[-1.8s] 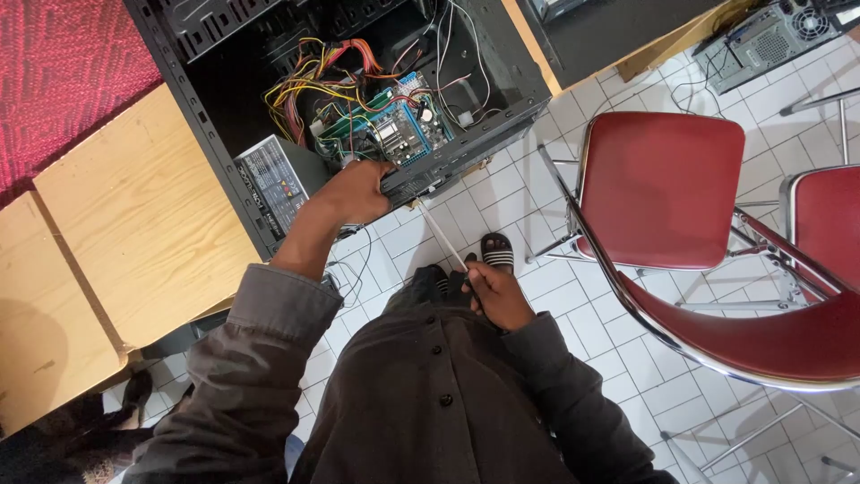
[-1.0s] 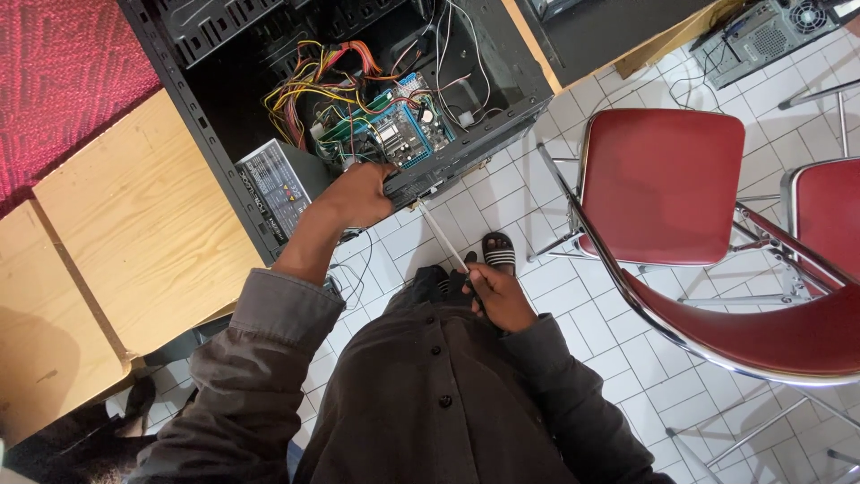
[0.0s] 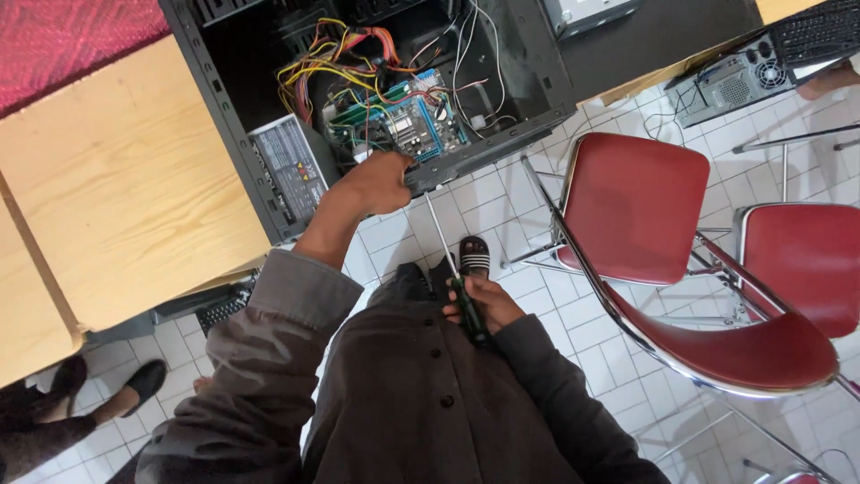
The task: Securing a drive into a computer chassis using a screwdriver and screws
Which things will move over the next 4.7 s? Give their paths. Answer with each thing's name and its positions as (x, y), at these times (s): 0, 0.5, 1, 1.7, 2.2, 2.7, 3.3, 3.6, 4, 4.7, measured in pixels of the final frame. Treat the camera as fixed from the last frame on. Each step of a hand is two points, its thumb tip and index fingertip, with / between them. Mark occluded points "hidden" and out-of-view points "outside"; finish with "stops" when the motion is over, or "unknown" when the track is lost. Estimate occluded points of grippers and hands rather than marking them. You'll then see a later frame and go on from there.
long screwdriver with green-black handle: (454, 268) (457, 269) (469, 249) (474, 251) (456, 264) (465, 256) (467, 252) (463, 262) (463, 257) (468, 253)
right hand: (464, 280)/(452, 283) (464, 275)/(446, 286) (477, 272)/(491, 265) (474, 272)/(497, 263) (451, 287)/(454, 293) (470, 275)/(481, 268) (469, 273)/(483, 270) (475, 270)/(459, 291) (466, 278)/(468, 287) (475, 270)/(480, 271)

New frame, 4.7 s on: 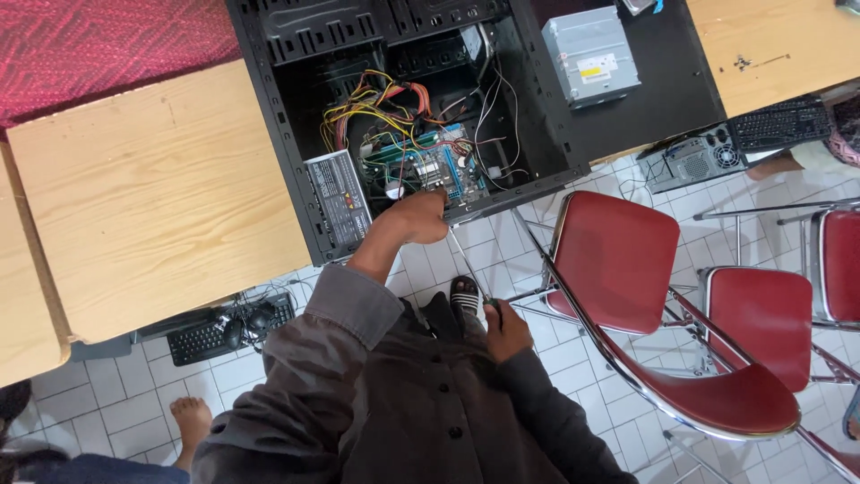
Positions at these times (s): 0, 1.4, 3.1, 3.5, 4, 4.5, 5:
long screwdriver with green-black handle: (480, 288) (494, 315) hidden hidden (457, 259) (466, 347) (483, 356)
small silver screw: hidden hidden hidden hidden hidden (387, 315) (406, 326)
left hand: (437, 228)/(442, 193) (434, 230)/(449, 197) (458, 242)/(465, 205) (453, 233)/(464, 203) (429, 306)/(436, 295) (386, 325)/(394, 315) (398, 332)/(405, 321)
right hand: (488, 304)/(489, 306) (494, 332)/(508, 335) unknown

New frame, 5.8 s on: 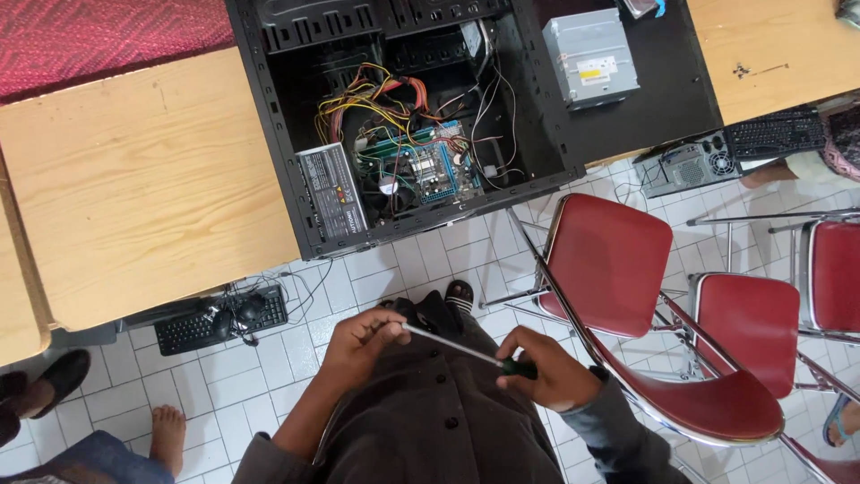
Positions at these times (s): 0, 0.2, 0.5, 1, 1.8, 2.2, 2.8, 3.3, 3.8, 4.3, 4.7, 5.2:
long screwdriver with green-black handle: (492, 360) (471, 352) (431, 325) (421, 319) (427, 318) (426, 310) (420, 310) (427, 312) (428, 315) (434, 298) (426, 317) (427, 317)
small silver screw: (402, 324) (403, 300) (391, 249) (388, 244) (398, 246) (396, 238) hidden hidden hidden hidden hidden hidden
left hand: (397, 325)/(407, 320) (395, 296)/(403, 298) (391, 252)/(396, 255) (386, 250)/(389, 250) (396, 252)/(399, 249) (393, 239)/(398, 236) (395, 243)/(399, 247) (420, 249)/(395, 230) (414, 229)/(397, 226) stops
right hand: (498, 378)/(502, 359) (481, 355)/(470, 351) (440, 322)/(427, 319) (430, 320)/(416, 317) (440, 327)/(426, 315) (438, 317)/(425, 303) (415, 330)/(420, 313) (434, 317)/(423, 316) (433, 320)/(421, 325) (437, 317)/(438, 312) (421, 331)/(423, 327) (438, 314)/(414, 321)

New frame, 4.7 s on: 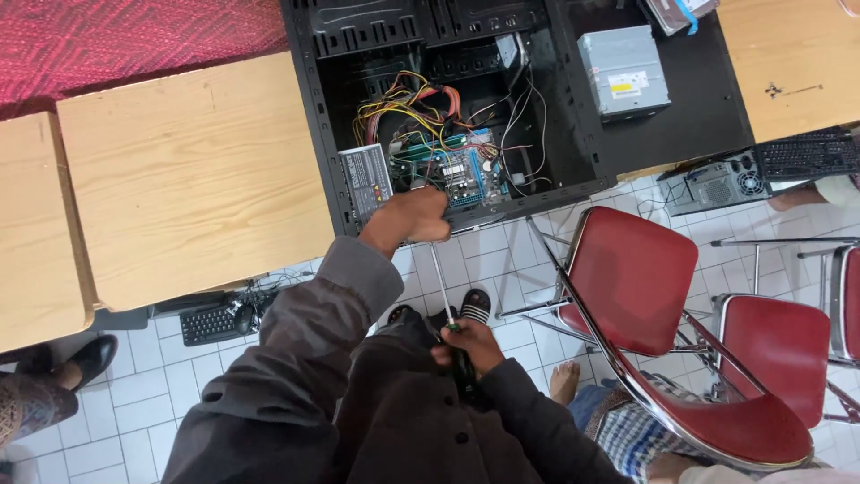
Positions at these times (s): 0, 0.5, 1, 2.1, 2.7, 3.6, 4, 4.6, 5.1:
long screwdriver with green-black handle: (450, 319) (451, 318) (461, 298) (453, 315) (443, 312) (447, 317) (458, 299) (453, 301) (478, 316)
right hand: (445, 332)/(446, 328) (462, 316)/(438, 321) (459, 315)/(469, 302) (463, 312)/(441, 327) (458, 317)/(437, 331) (456, 314)/(436, 328) (456, 314)/(461, 310) (455, 313)/(444, 318) (473, 328)/(465, 328)

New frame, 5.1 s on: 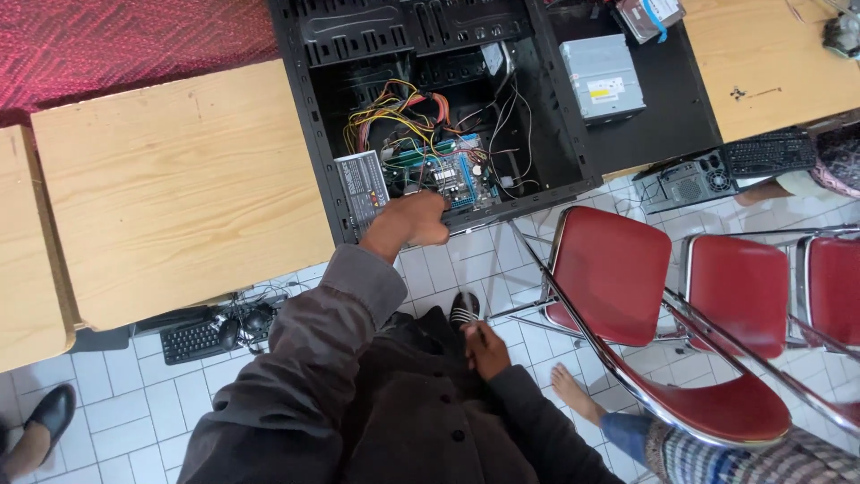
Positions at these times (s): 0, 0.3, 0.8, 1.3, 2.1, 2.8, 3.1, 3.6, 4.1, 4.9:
long screwdriver with green-black handle: (474, 317) (510, 318) (599, 247) (630, 158) (616, 142) (617, 144) (636, 164) (713, 129) (692, 106) (647, 58)
left hand: (441, 237)/(429, 235) (443, 232)/(440, 227) (457, 228)/(462, 204) (465, 225)/(455, 208) (456, 211)/(446, 185) (445, 185)/(446, 183) (443, 197)/(442, 189) (436, 199)/(435, 188) (419, 209)/(419, 200) (633, 67)/(634, 40)
right hand: (470, 329)/(462, 330) (513, 317)/(500, 316) (593, 249)/(577, 253) (621, 161)/(605, 162) (605, 152)/(589, 156) (603, 151)/(590, 155) (617, 175)/(613, 170) (686, 140)/(693, 134) (660, 117)/(659, 123) (618, 108)/(611, 91)

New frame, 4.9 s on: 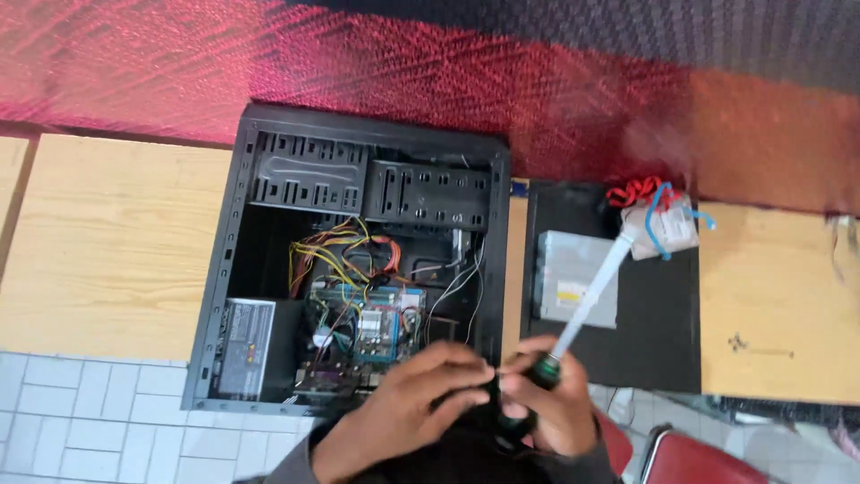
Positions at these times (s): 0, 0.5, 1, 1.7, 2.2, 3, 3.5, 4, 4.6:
long screwdriver with green-black handle: (564, 340) (496, 360) (456, 400) (478, 397) (460, 413) (439, 387) (483, 346) (583, 319) (598, 303)
small silver screw: (493, 370) (404, 370) (347, 349) (361, 359) (358, 359) (403, 316) (384, 312) (502, 259) (499, 243)
left hand: (480, 401)/(488, 375) (400, 386)/(406, 375) (341, 358)/(351, 338) (355, 369)/(366, 351) (357, 366)/(373, 359) (413, 364)/(422, 353) (422, 339)/(427, 328) (473, 285)/(441, 240) (471, 268)/(466, 240)
right hand: (511, 384)/(520, 353) (478, 399)/(463, 368) (471, 425)/(461, 386) (497, 417)/(479, 380) (466, 435)/(461, 414) (462, 415)/(455, 397) (515, 402)/(518, 337) (621, 353)/(612, 328) (634, 329)/(628, 306)

